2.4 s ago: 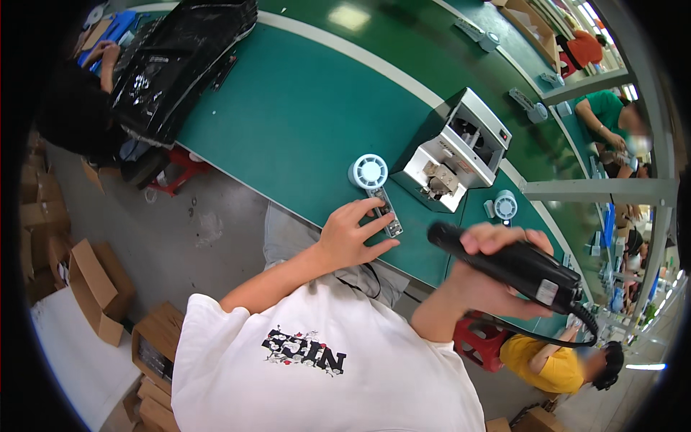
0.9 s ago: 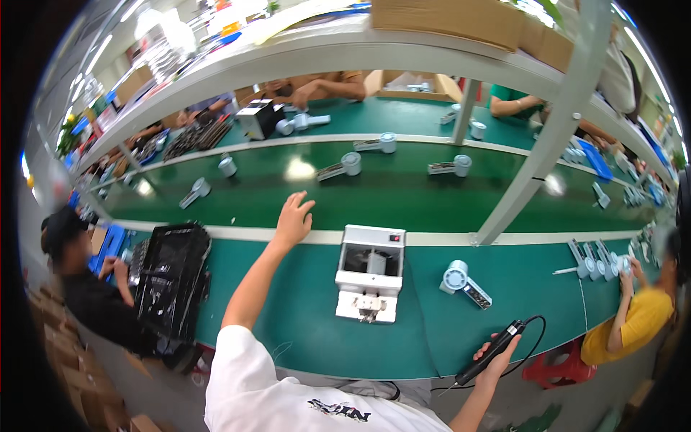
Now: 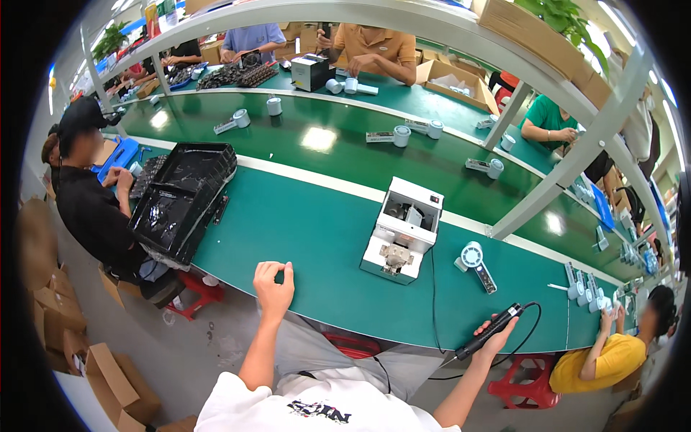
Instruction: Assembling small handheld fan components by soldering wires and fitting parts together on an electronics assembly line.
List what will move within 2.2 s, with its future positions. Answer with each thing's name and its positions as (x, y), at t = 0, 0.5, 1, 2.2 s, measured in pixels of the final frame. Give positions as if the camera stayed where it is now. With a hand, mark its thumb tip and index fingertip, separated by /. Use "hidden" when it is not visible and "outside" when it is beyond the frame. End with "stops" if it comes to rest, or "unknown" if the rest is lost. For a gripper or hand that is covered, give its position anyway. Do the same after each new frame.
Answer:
left hand: (288, 265)/(284, 271) (289, 266)/(285, 271) (291, 264)/(287, 269) (338, 272)/(329, 281)

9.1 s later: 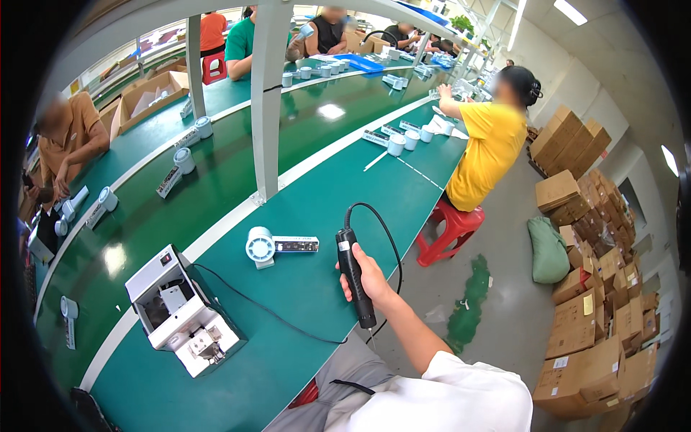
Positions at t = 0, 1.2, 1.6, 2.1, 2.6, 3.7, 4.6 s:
light blue handheld fan: (70, 318) (70, 318) (70, 318) (70, 318) (70, 318) (70, 318) (87, 288)
right hand: (358, 242)/(341, 267) (359, 243)/(341, 268) (359, 242)/(339, 268) (358, 243)/(338, 267) (356, 243)/(336, 268) (360, 243)/(341, 267) (370, 235)/(351, 259)

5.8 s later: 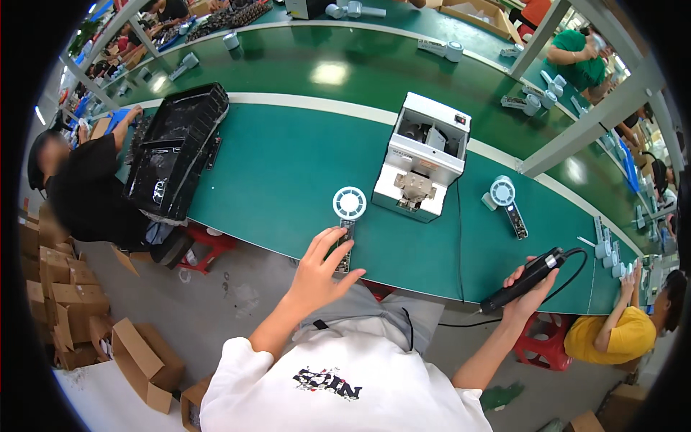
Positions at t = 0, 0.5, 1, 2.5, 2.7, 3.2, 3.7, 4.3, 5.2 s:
black electric screwdriver: (523, 281) (505, 183) (461, 149) (393, 175) (472, 142) (463, 205) (445, 245) (429, 261) (461, 195)
left hand: (360, 269)/(351, 241) (369, 269)/(359, 241) (371, 269)/(359, 242) (362, 269)/(358, 242) (369, 265)/(367, 238) (381, 258)/(380, 234) (381, 260)/(381, 235) (381, 258)/(380, 234) (381, 258)/(368, 246)
right hand: (559, 269)/(531, 258) (569, 195)/(502, 145) (515, 151)/(452, 126) (451, 188)/(377, 153) (538, 146)/(460, 113) (533, 223)/(458, 170) (500, 279)/(445, 210) (453, 321)/(424, 230) (528, 207)/(455, 167)

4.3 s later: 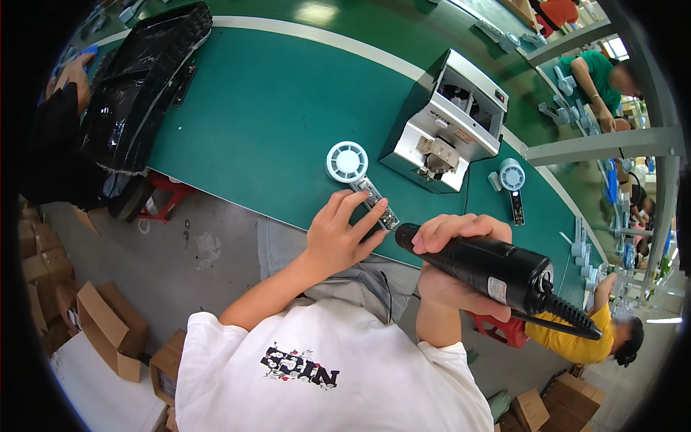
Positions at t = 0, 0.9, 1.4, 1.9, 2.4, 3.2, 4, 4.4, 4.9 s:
black electric screwdriver: (477, 265) (514, 193) (503, 226) (499, 229) (496, 240) (511, 210) (477, 160) (445, 155) (427, 188)
left hand: (380, 228)/(386, 203) (379, 228)/(370, 214) (378, 230)/(365, 222) (377, 229)/(362, 224) stops
right hand: (501, 337)/(467, 223) (579, 229)/(509, 157) (559, 268)/(507, 189) (553, 278)/(502, 191) (537, 300)/(489, 200) (577, 255)/(512, 164) (566, 203)/(456, 110) (517, 204)/(417, 115) (475, 251)/(390, 136)

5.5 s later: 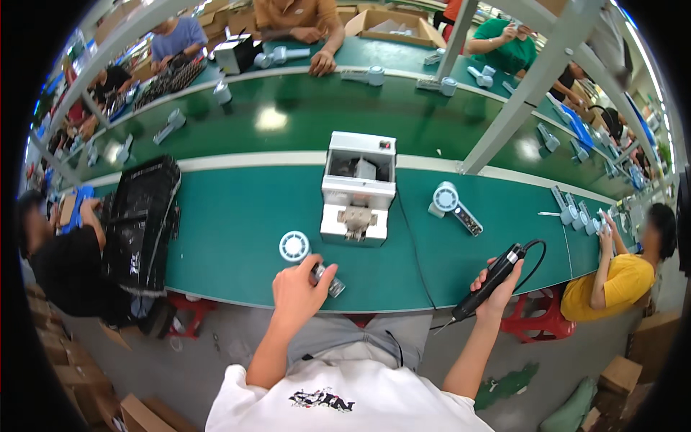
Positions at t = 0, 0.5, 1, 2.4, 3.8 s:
light blue handheld fan: (308, 260) (317, 94) (345, 88) stops
left hand: (333, 270)/(320, 266) (296, 119)/(302, 118) (314, 127)/(316, 120) (272, 215)/(281, 207) (266, 217)/(265, 192)

